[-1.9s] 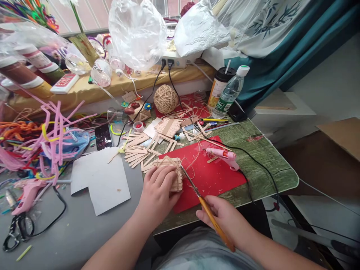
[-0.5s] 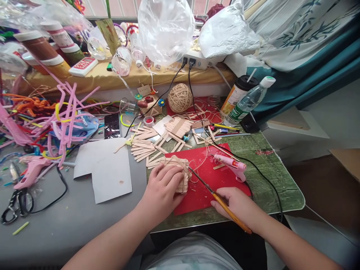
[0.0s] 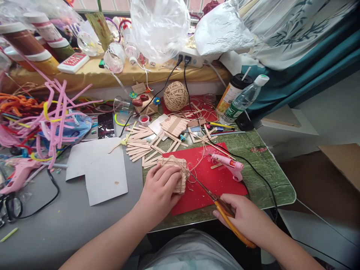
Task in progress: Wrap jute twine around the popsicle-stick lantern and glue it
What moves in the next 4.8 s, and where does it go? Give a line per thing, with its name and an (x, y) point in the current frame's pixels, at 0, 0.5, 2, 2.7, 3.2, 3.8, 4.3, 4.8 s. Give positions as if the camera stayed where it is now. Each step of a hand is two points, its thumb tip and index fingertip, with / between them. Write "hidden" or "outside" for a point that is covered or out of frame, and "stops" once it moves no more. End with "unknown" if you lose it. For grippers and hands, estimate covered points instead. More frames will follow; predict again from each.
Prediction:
popsicle-stick lantern: (174, 174) (175, 174) (176, 172) (176, 172) (176, 173) (176, 179) (170, 177) (172, 187)
orange-handled scissors: (219, 204) (227, 214) (227, 188) stops
left hand: (179, 189)/(183, 179) (179, 188)/(183, 180) (180, 188)/(188, 169) (180, 187)/(189, 169) (179, 186)/(188, 169) (161, 174)/(164, 171) (158, 175)/(153, 161) (158, 195)/(155, 177)
right hand: (215, 212)/(230, 216) (218, 229)/(228, 225) (195, 181)/(188, 173) (193, 182)/(186, 173) (195, 183)/(188, 178) (208, 192)/(206, 196) (202, 196)/(203, 202) (198, 210)/(198, 189)

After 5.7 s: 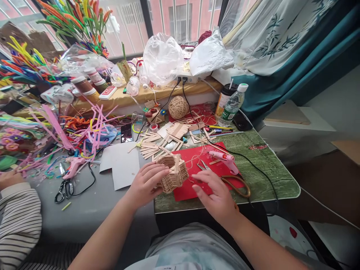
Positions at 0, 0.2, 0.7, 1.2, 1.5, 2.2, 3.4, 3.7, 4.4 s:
popsicle-stick lantern: (173, 172) (175, 174) (177, 172) (173, 170) (171, 172) (169, 173) (164, 170) (153, 161) hidden
left hand: (162, 183)/(169, 171) (167, 189)/(177, 180) (173, 189)/(179, 189) (167, 184)/(178, 185) (167, 191)/(176, 184) (175, 189)/(176, 158) (163, 179)/(166, 153) (148, 167)/(153, 147) unknown
right hand: (195, 185)/(192, 177) (186, 191)/(185, 177) (189, 191)/(186, 185) (195, 179)/(199, 182) (191, 175)/(187, 171) (177, 185)/(173, 163) (191, 184)/(188, 172) (191, 186)/(187, 175) (188, 171)/(197, 151)

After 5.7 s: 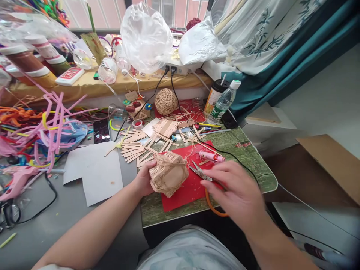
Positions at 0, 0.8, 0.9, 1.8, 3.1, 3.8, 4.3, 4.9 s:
left hand: (156, 161)/(171, 160) (161, 166)/(176, 168) (161, 166)/(176, 168) (162, 169)/(170, 160) (154, 168)/(164, 150) (157, 173)/(163, 150) (155, 169)/(166, 155) (153, 160)/(168, 163)
right hand: (209, 180)/(206, 175) (179, 172)/(179, 166) (180, 172)/(177, 167) (183, 177)/(167, 171) (184, 182)/(185, 181) (184, 176)/(186, 176) (187, 175)/(182, 174) (186, 168)/(181, 166)

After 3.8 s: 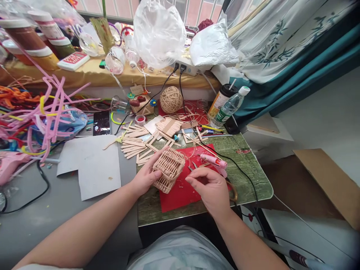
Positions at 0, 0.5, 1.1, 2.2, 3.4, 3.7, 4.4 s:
popsicle-stick lantern: (168, 170) (169, 171) (169, 174) (170, 176) (168, 179) (168, 180) (171, 175)
left hand: (160, 172)/(166, 149) (159, 168)/(169, 154) (156, 158)/(171, 162) (158, 159)/(174, 163) (156, 163)/(169, 168) (156, 162)/(167, 167) (163, 167)/(176, 163)
right hand: (187, 178)/(190, 177) (191, 177)/(187, 175) (191, 170)/(187, 167) (190, 169)/(184, 168) (195, 163)/(200, 170) (194, 166)/(196, 166) (178, 179)/(183, 157)

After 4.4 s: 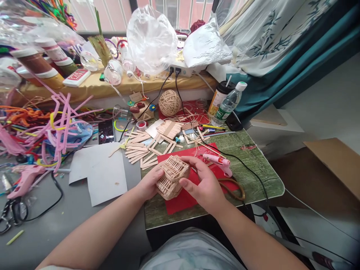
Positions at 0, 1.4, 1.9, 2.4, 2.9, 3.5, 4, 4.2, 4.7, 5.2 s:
popsicle-stick lantern: (172, 177) (166, 174) stops
pink glue gun with red label: (218, 161) (234, 157) (236, 162) (196, 178) (195, 177) (195, 180) (197, 181) (198, 183) stops
left hand: (163, 170)/(177, 165) (164, 179)/(170, 157) (161, 171)/(170, 156) (163, 174)/(171, 158) (166, 180)/(172, 158) stops
right hand: (178, 181)/(182, 159) (226, 161)/(226, 156) (220, 166)/(219, 154) (188, 186)/(186, 179) (187, 184)/(185, 179) (186, 187)/(184, 181) (189, 189)/(186, 183) stops

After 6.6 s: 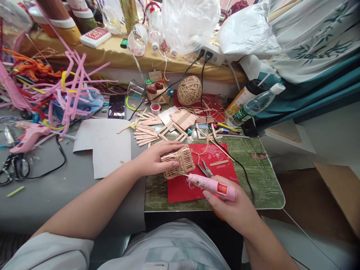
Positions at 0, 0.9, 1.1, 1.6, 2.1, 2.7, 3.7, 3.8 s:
pink glue gun with red label: (214, 187) (229, 178) (237, 171) (232, 162) (232, 162) (237, 161) stops
left hand: (178, 164)/(185, 147) (179, 168)/(183, 145) (179, 167)/(183, 145) (178, 170)/(185, 147) (179, 169)/(185, 144) (178, 170)/(186, 145) (179, 179)/(192, 156) (179, 180)/(192, 155)
right hand: (204, 191)/(200, 185) (217, 181)/(214, 172) (225, 174)/(222, 164) (227, 165)/(227, 164) (228, 166)/(231, 163) (224, 188)/(227, 189) (199, 187)/(195, 180) (221, 180)/(226, 172)

